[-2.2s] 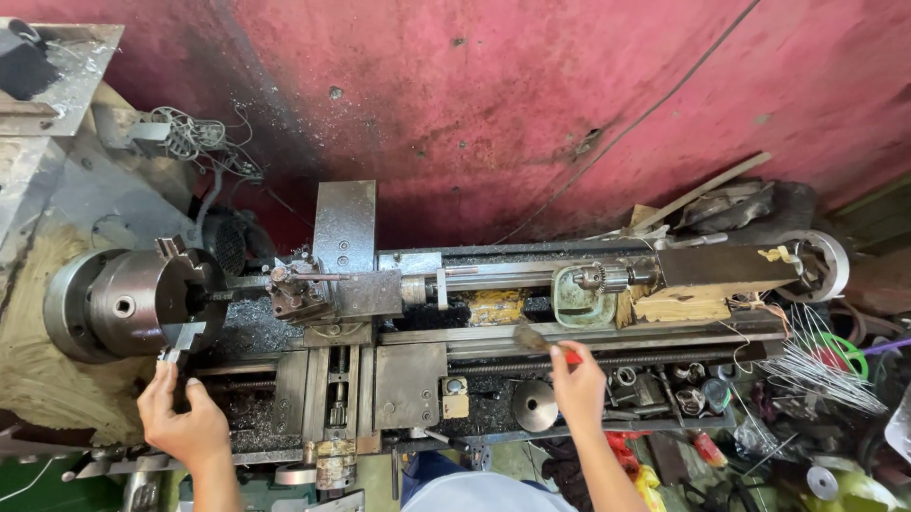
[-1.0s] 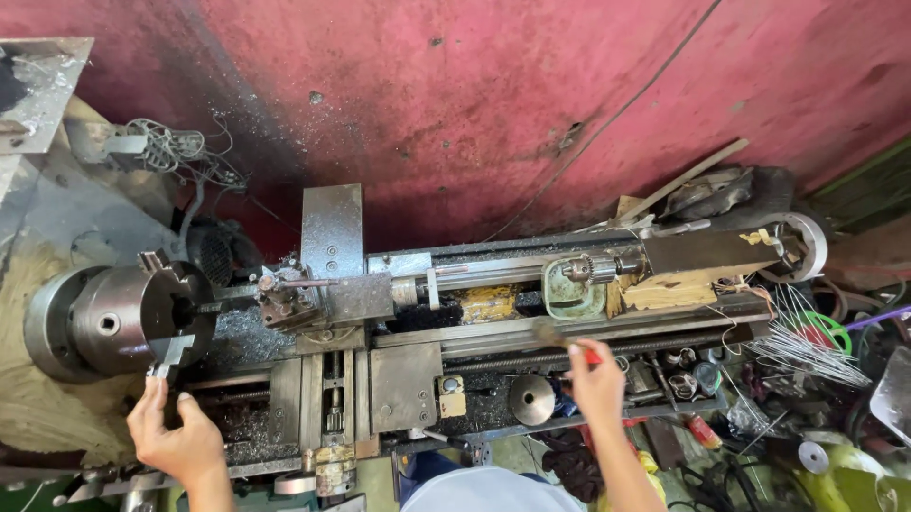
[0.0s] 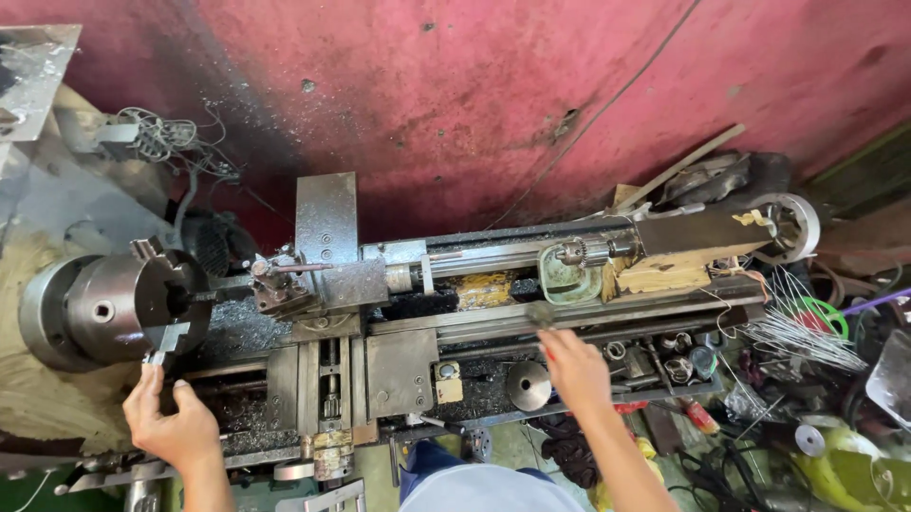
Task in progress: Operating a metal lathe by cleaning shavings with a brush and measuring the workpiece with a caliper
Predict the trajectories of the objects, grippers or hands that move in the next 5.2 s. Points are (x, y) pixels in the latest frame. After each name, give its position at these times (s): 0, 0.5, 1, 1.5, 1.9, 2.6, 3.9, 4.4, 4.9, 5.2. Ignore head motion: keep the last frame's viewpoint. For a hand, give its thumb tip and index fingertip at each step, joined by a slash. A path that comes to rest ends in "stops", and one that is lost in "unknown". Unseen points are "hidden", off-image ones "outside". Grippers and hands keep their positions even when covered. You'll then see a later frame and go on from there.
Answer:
red-handled brush: (545, 329) (545, 327) (610, 320) (536, 337) (509, 307) (426, 302) (475, 260) (470, 257) (488, 252) (513, 249)
right hand: (542, 352)/(537, 336) (551, 341)/(546, 327) (612, 342)/(609, 325) (537, 357)/(531, 340) (508, 318)/(506, 306) (422, 303)/(425, 295) (482, 257)/(480, 258) (474, 251)/(474, 253) (497, 242)/(497, 245) (510, 250)/(515, 244)

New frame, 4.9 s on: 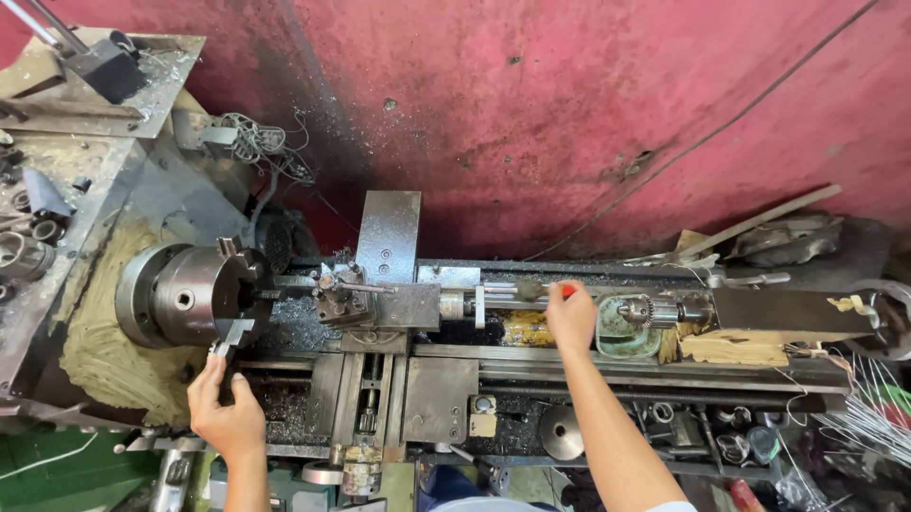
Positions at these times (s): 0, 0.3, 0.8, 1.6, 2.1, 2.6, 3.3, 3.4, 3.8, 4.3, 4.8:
red-handled brush: (545, 292) (572, 294) (570, 292) (532, 269) (464, 257) (474, 256) (502, 259) (503, 262) (487, 262) (516, 285) (468, 328)
right hand: (556, 283)/(556, 286) (568, 294)/(574, 288) (567, 293)/(569, 290) (541, 261)/(539, 262) (471, 246)/(471, 253) (483, 246)/(481, 251) (510, 247)/(510, 253) (511, 250)/(510, 253) (497, 253)/(497, 257) (532, 280)/(528, 280) (470, 346)/(467, 330)

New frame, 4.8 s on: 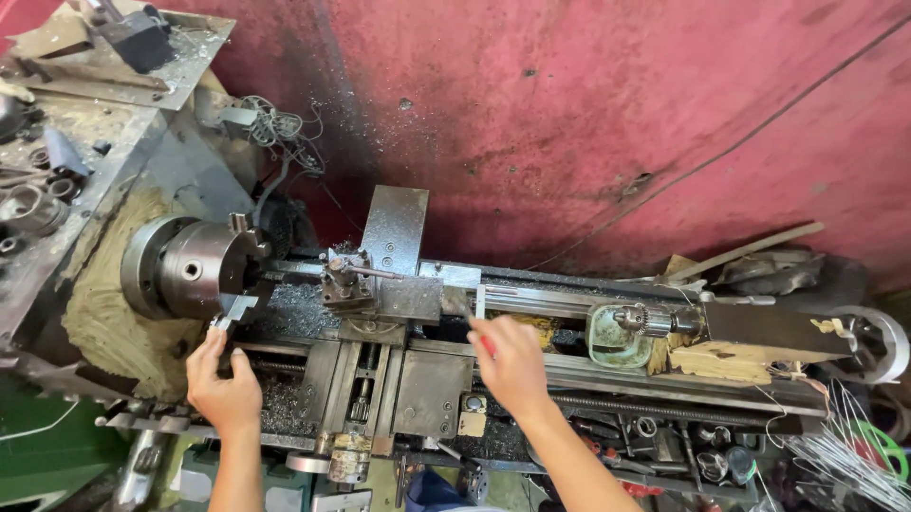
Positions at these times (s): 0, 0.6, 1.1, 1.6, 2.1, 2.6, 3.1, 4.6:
red-handled brush: (471, 321) (438, 364) (449, 368) (498, 375) (487, 375) (412, 376) (410, 398) (625, 363)
right hand: (472, 338)/(470, 323) (449, 369)/(447, 354) (459, 381)/(458, 364) (509, 374)/(509, 368) (497, 379)/(497, 369) (428, 402)/(416, 391) (423, 418)/(413, 409) (626, 382)/(633, 375)

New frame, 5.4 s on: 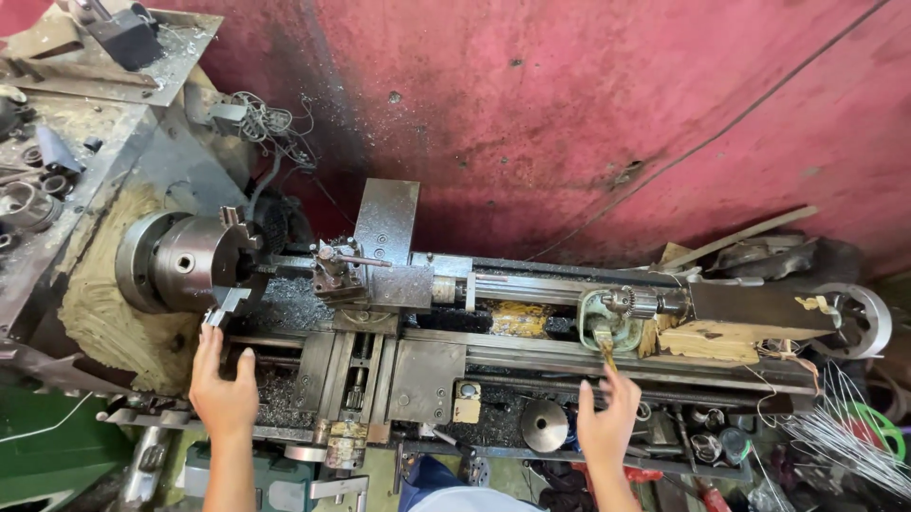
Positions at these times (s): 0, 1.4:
left hand: (244, 353)/(218, 331) (377, 493)/(373, 508)
right hand: (585, 381)/(607, 363) (616, 318)/(633, 293)

